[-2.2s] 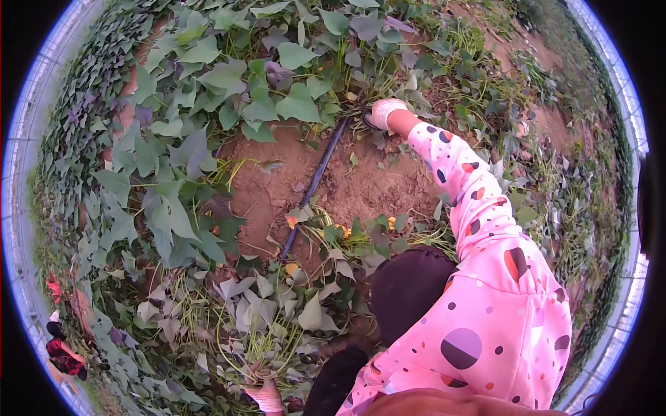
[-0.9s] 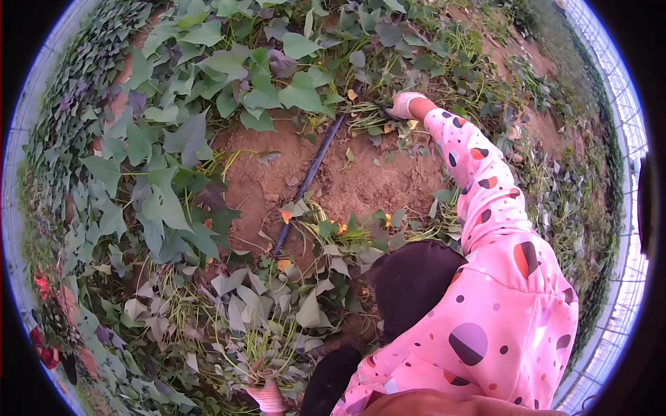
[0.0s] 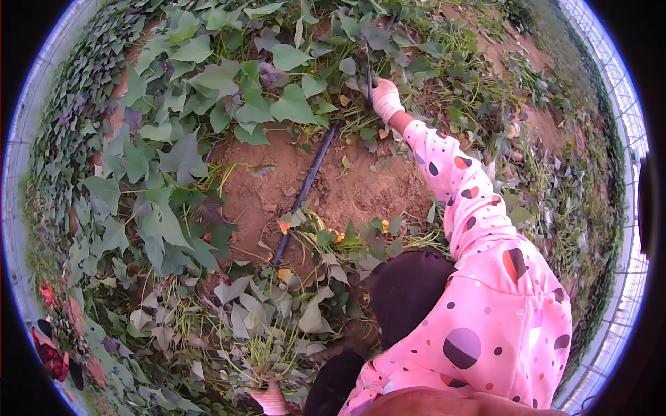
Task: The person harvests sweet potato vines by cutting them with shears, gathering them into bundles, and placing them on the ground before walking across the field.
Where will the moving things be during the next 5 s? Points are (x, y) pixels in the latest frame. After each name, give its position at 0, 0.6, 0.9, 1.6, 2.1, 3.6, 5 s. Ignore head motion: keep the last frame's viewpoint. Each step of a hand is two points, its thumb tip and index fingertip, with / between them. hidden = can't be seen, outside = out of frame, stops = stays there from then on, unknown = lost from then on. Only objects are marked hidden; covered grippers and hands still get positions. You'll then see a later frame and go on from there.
black metal shears: (369, 78) (338, 72) (348, 59) (273, 323) (270, 170) hidden hidden
large bundle of sweet potato vines: (266, 345) (265, 340) (260, 338) (227, 333) (259, 330) (242, 332) (245, 330)
left hand: (270, 372)/(263, 367) (269, 367)/(262, 364) (263, 365)/(255, 362) (291, 353)/(274, 343) (268, 349)/(249, 337) (259, 347)/(254, 339) (254, 346)/(245, 338)
right hand: (361, 86)/(365, 88) (327, 80)/(340, 78) (332, 70)/(340, 67) (280, 340)/(288, 339) (259, 179)/(259, 173) (201, 157)/(208, 150) (183, 217)/(185, 205)

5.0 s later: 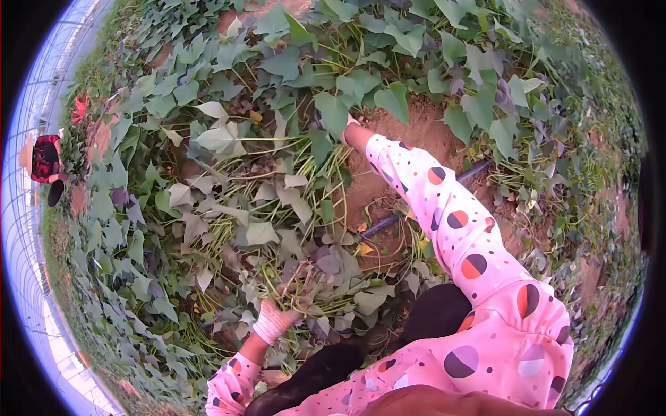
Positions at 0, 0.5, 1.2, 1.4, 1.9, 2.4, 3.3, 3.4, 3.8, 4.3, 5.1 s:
black metal shears: hidden (225, 332) (419, 135) (415, 119) (408, 119) (412, 100) (367, 276) (347, 310) (344, 311) (414, 224) (411, 113)
large bundle of sweet potato vines: (307, 283) (278, 334) (218, 317) (251, 311) (266, 297) (261, 290) (266, 314) (276, 320) (260, 339) (252, 358) (278, 338)
left hand: (307, 304)/(299, 290) (263, 343)/(243, 309) (190, 350)/(182, 334) (223, 335)/(217, 320) (247, 324)/(235, 306) (245, 311)/(235, 302) (295, 324)/(281, 305) (312, 333)/(298, 318) (272, 358)/(254, 336) (252, 344)/(249, 344) (279, 340)/(261, 329)
right hand: (308, 131)/(315, 121) (248, 345)/(244, 322) (414, 119)/(404, 139) (415, 103)/(404, 119) (397, 114)/(400, 120) (407, 93)/(413, 91) (374, 285)/(379, 269) (358, 322)/(363, 305) (350, 333)/(350, 328) (402, 234)/(395, 233) (413, 109)/(414, 115)

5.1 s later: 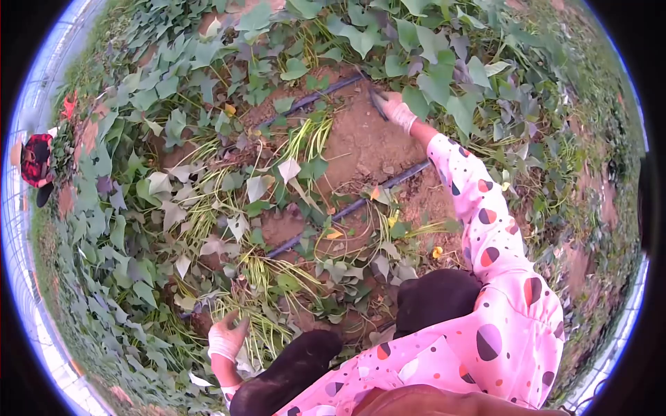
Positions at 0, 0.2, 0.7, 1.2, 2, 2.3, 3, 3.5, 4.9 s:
black metal shears: (376, 100) (415, 93) (385, 98) (382, 107) (383, 105) (380, 109) (367, 184) hidden hidden
small bunch of sweet potato vines: hidden hidden hidden (351, 37) (316, 69) (327, 80) (190, 286) (198, 310) hidden
left hand: (249, 322)/(233, 313) (251, 307)/(239, 288) (274, 245)/(272, 228) (358, 67)/(367, 55) (373, 91)/(366, 91) (352, 109)/(343, 104) (233, 290)/(233, 285) (209, 272)/(207, 269) outside
right hand: (377, 95)/(380, 102) (413, 79)/(406, 95) (384, 84)/(370, 102) (381, 93)/(371, 111) (379, 89)/(373, 102) (376, 99)/(371, 112) (361, 181)/(357, 177) (331, 183)/(334, 180) unknown

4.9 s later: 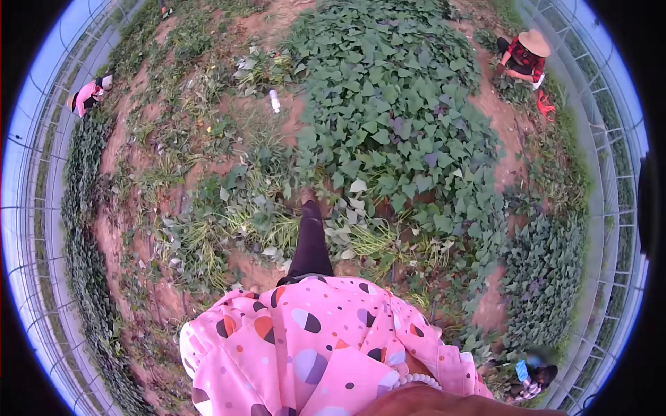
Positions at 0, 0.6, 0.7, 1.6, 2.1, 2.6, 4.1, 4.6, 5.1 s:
black metal shears: hidden (381, 155) (350, 112) (237, 45) (226, 48) (203, 59) (241, 85) (186, 59) (191, 43)
small bunch of sweet potato vines: hidden hidden hidden (222, 48) (205, 57) (190, 66) (253, 75) (192, 45) (185, 36)
clear plastic bottle: (275, 101) (275, 101) (275, 101) (275, 101) hidden hidden (269, 33) outside outside
left hand: (325, 191)/(320, 189) (223, 209)/(222, 217) (215, 162)/(215, 169) (229, 44)/(230, 51) (212, 43)/(213, 48) (194, 62)/(197, 67) (233, 85)/(235, 88) (178, 58)/(178, 64) (188, 42)/(189, 44)
right hand: (426, 318)/(425, 322) (375, 159)/(380, 165) (345, 115)/(352, 120) (237, 44)/(237, 47) (228, 48)/(228, 50) (202, 55)/(200, 58) (278, 43)/(282, 45) (293, 2)/(299, 9) outside

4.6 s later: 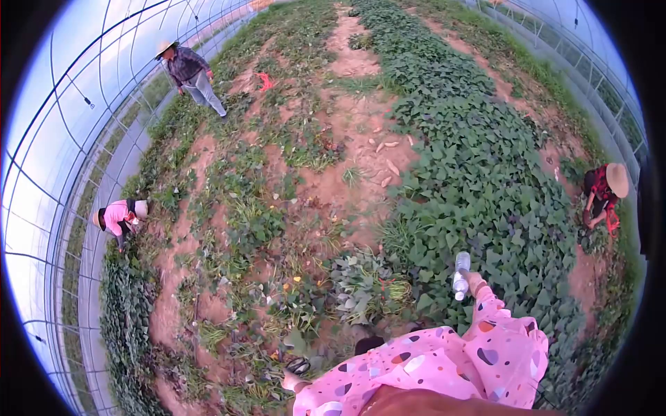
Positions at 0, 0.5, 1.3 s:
black metal shears: (298, 366) (295, 336) (357, 138)
small bunch of sweet potato vines: (302, 348) (280, 324) (346, 135)
clear plastic bottle: (461, 275) (396, 219) (291, 100)
left hand: (284, 367)/(285, 371) (287, 331)/(288, 332) (350, 132)/(349, 138)
right hand: (460, 271)/(462, 278) (416, 241)/(419, 235) (357, 142)/(359, 141)

